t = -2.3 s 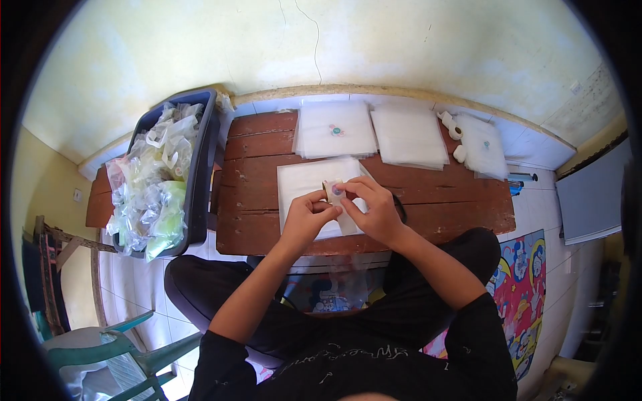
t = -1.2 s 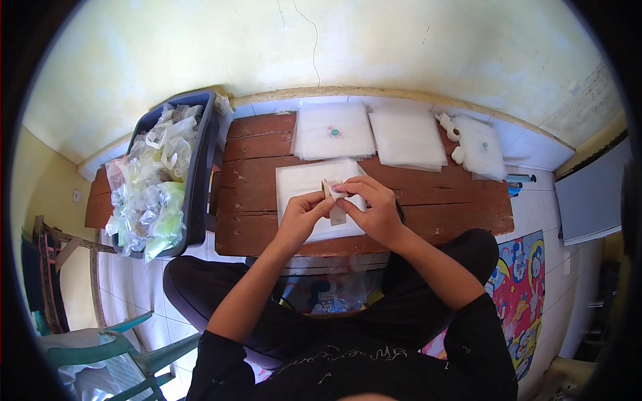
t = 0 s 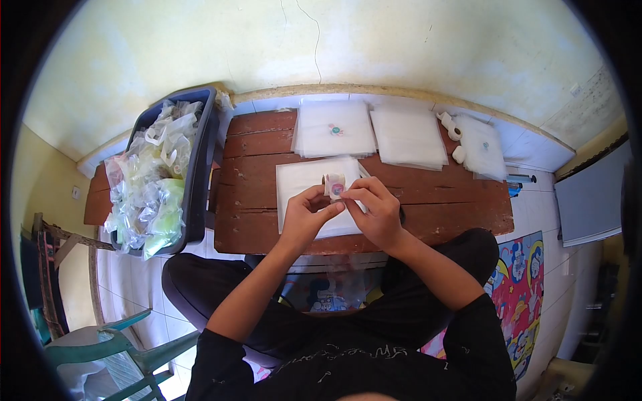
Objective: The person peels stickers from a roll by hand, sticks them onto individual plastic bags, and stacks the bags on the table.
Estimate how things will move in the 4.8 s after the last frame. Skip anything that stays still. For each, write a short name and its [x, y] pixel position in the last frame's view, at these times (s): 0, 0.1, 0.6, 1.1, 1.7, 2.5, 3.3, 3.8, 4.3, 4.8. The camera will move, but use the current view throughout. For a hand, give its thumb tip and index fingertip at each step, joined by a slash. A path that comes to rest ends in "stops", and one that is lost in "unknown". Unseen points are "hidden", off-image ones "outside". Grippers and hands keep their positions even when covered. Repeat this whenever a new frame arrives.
left hand: [342, 203]/[340, 190] [340, 203]/[338, 192] [334, 213]/[336, 186] [332, 216]/[331, 187] [336, 209]/[329, 203] [325, 192]/[320, 185] [327, 196]/[324, 192] [328, 196]/[329, 194] [327, 198]/[326, 192] [326, 197]/[332, 193]

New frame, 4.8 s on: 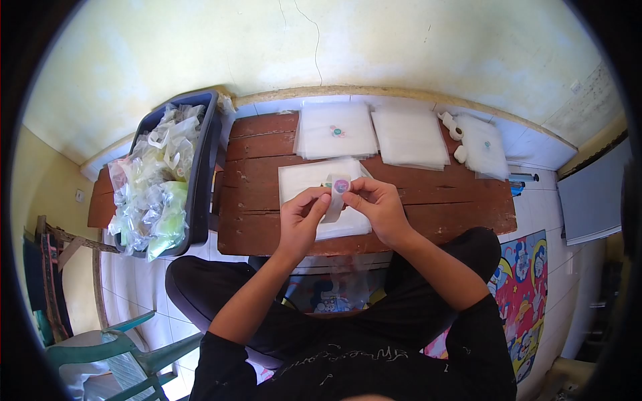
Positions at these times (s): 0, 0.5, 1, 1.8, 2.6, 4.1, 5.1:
roll of stickers: [333, 185] [329, 189] [328, 189] [279, 166] [269, 181] stops
round purple sticker: [341, 185] [340, 190] [336, 197] [336, 192] [324, 202] [326, 201] [337, 176]
clear plastic bag: [331, 223] [331, 223] [331, 223] [331, 223] [331, 223] [314, 203] [337, 188]
left hand: [327, 198]/[333, 194] [333, 201]/[335, 196] [332, 208]/[333, 202] [280, 177]/[276, 174] [272, 188]/[270, 181] [320, 212]/[318, 200] [302, 175]/[311, 175]
right hand: [344, 198]/[339, 194] [346, 197]/[350, 185] [347, 205]/[341, 197] [344, 199]/[344, 196] [330, 208]/[330, 205] [352, 192]/[361, 173] [367, 153]/[363, 159]

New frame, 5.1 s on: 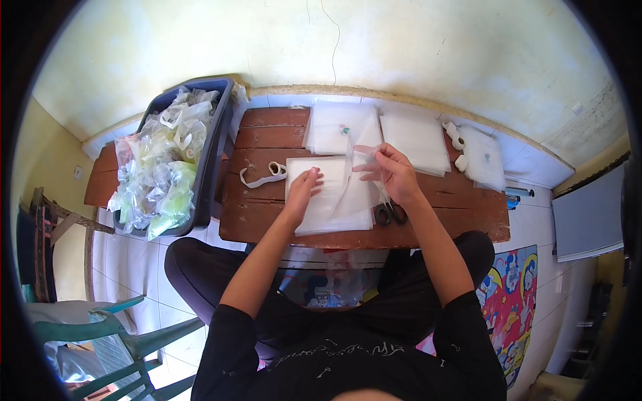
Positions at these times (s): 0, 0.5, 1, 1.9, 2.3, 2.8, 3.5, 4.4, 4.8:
roll of stickers: [276, 170] [276, 170] [276, 170] [276, 170] [276, 170] [276, 170] [278, 171] [321, 160] [338, 165]
round purple sticker: [346, 171] [354, 156] [350, 134] [345, 139] [349, 131] [347, 125] stops
clear plastic bag: [356, 175] [351, 151] [348, 130] [344, 134] [347, 128] stops
left hand: [312, 167]/[319, 169] [318, 153]/[323, 153] [319, 124]/[318, 125] [326, 130]/[326, 119] [332, 124]/[332, 111] [335, 140]/[337, 130] [280, 177]/[279, 162] [315, 176]/[317, 169] [326, 185]/[333, 181]
right hand: [379, 150]/[374, 156] [389, 134]/[386, 136] [380, 127]/[380, 129] [361, 134]/[365, 124] [362, 127]/[370, 115] [358, 136]/[363, 129] [301, 174]/[296, 161] [330, 160]/[325, 154] [347, 173]/[345, 168]

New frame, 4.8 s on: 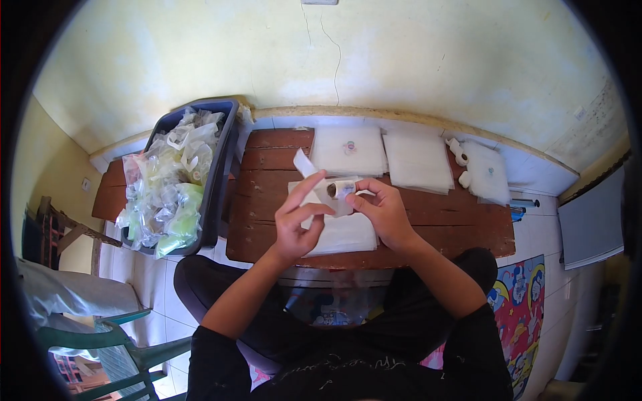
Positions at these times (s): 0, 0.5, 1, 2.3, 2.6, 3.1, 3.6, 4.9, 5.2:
left hand: [328, 211]/[334, 208] [338, 209]/[338, 195] [334, 207]/[336, 197] [328, 203]/[325, 197] [330, 205]/[327, 198] [328, 204]/[326, 199] [333, 205]/[335, 198] [328, 205]/[325, 199] [328, 203]/[331, 195]
right hand: [348, 199]/[347, 194] [348, 202]/[349, 193] [345, 207]/[351, 194] [342, 209]/[348, 189] [335, 215]/[345, 197] [339, 214]/[343, 186] [346, 219]/[343, 185] [346, 212]/[349, 204] [348, 205]/[347, 199]

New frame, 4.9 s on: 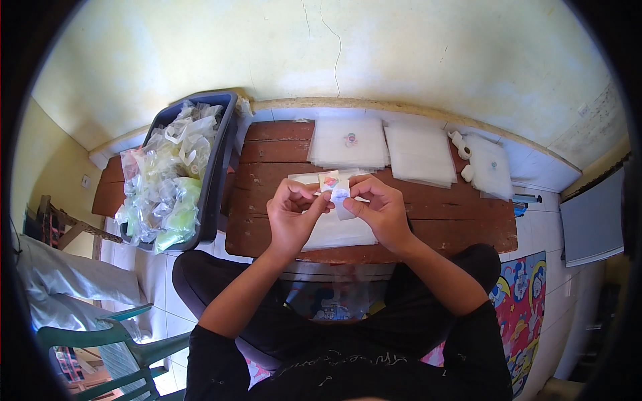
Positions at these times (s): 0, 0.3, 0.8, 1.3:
left hand: [328, 198]/[324, 192] [328, 196]/[331, 188] [334, 202]/[334, 193] [335, 207]/[337, 199]

